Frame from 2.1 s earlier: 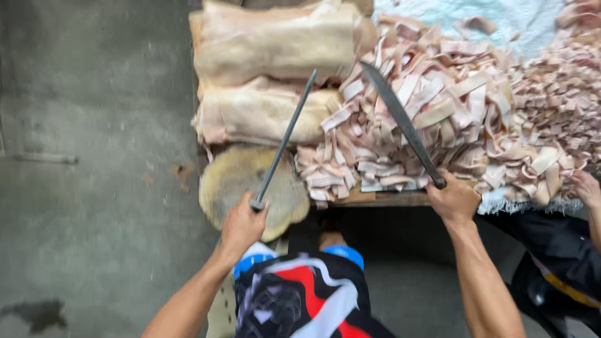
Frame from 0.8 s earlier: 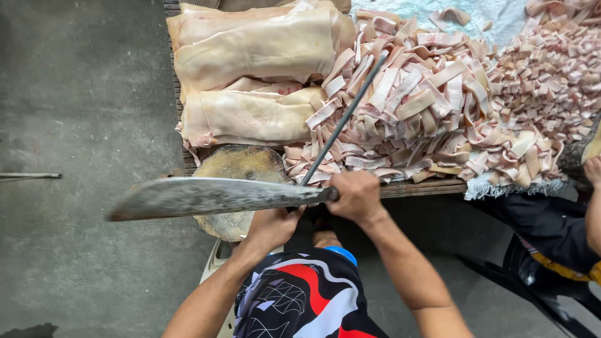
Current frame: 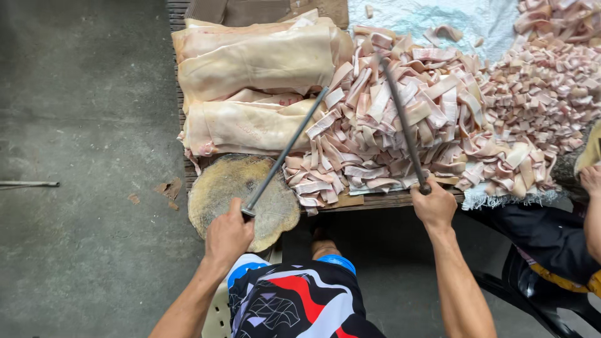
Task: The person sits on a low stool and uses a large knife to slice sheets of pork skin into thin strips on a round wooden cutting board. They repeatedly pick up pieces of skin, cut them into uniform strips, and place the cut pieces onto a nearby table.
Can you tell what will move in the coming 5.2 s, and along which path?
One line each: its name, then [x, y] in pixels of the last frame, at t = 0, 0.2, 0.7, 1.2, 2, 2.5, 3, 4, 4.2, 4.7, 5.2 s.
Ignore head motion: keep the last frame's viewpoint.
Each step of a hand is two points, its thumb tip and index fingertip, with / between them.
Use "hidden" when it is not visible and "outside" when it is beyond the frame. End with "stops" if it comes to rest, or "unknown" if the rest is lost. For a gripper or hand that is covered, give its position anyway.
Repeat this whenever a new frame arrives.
large knife: [404, 127] [254, 163] [278, 159] [461, 220] [306, 185] [295, 181] [374, 186] [298, 175] [309, 162] [319, 168] [293, 181]
honing steel with black handle: [284, 155] [355, 149] [337, 154] [424, 140] [461, 210] stops
rectangular sheet of pork skin: hidden hidden hidden hidden hidden [229, 80] [393, 164] [276, 206] [280, 211] [270, 182] [259, 195]
left hand: [254, 216]/[245, 207] [301, 219]/[298, 212] [287, 219]/[278, 212] [385, 195]/[375, 184] [214, 147]/[179, 127] [231, 99]/[236, 88] [359, 151]/[373, 146] [245, 213]/[233, 208] [242, 209]/[245, 206] [223, 188]/[224, 176] [218, 189]/[220, 186]
right hand: [407, 181]/[411, 175] [341, 199]/[347, 196] [340, 210]/[339, 198] [418, 250]/[419, 260] [301, 249]/[306, 253] [289, 240]/[292, 243] [334, 239]/[337, 246] [296, 228]/[298, 217] [309, 217]/[311, 213] [317, 232]/[322, 208] [301, 245]/[311, 221]

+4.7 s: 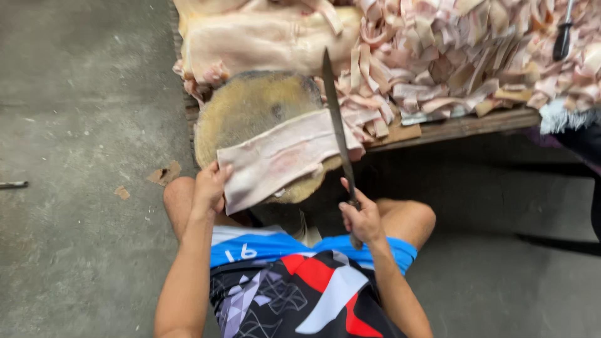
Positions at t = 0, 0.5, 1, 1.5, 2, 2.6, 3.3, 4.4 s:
large knife: [338, 125] [313, 132] [293, 131] [266, 153] [274, 132] [282, 114] [300, 124] [327, 103]
rectangular sheet of pork skin: [284, 158] [273, 165] [267, 158] [248, 172] [245, 169] [249, 167] [243, 170] [250, 166]
left hand: [233, 163]/[233, 153] [229, 157]/[230, 157] [213, 162]/[218, 158] [211, 167]/[217, 158] [211, 161]/[216, 151] [212, 159]/[217, 150] [216, 159]/[220, 151] [226, 154]/[230, 145]
right hand: [342, 201]/[345, 175] [326, 210]/[336, 180] [319, 203]/[319, 180] [302, 220]/[299, 198] [307, 216]/[307, 193] [312, 206]/[312, 177] [321, 201]/[321, 174] [329, 222]/[317, 212]

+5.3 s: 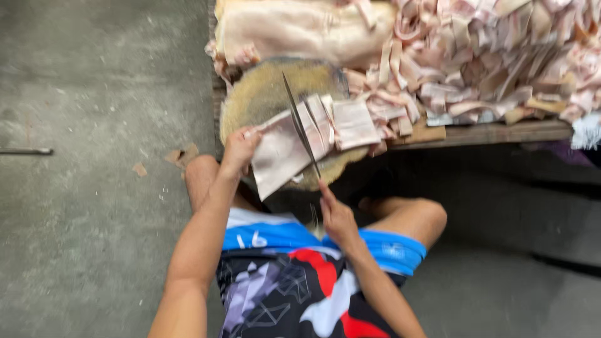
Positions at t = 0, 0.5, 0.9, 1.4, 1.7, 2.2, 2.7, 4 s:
large knife: [301, 130] [314, 100] [318, 122] [291, 110] [325, 88] [304, 112] [325, 107] [284, 122]
rectangular sheet of pork skin: [280, 152] [273, 140] [276, 130] [280, 129] [282, 135] [279, 125] [288, 139] [277, 140]
small bunch of pork skin strips: [321, 120] [321, 120] [320, 107] [333, 83] stops
left hand: [257, 127]/[260, 124] [250, 127]/[250, 122] [260, 117]/[263, 114] [258, 136]/[257, 127] [257, 137]/[255, 126] [257, 137]/[254, 128] [271, 128]/[278, 117] [262, 123]/[261, 121]
right hand: [322, 194]/[321, 173] [342, 193]/[347, 167] [343, 191]/[347, 171] [319, 186]/[320, 163] [350, 198]/[358, 174] [336, 185]/[336, 163] [343, 190]/[348, 162] [315, 192]/[313, 169]

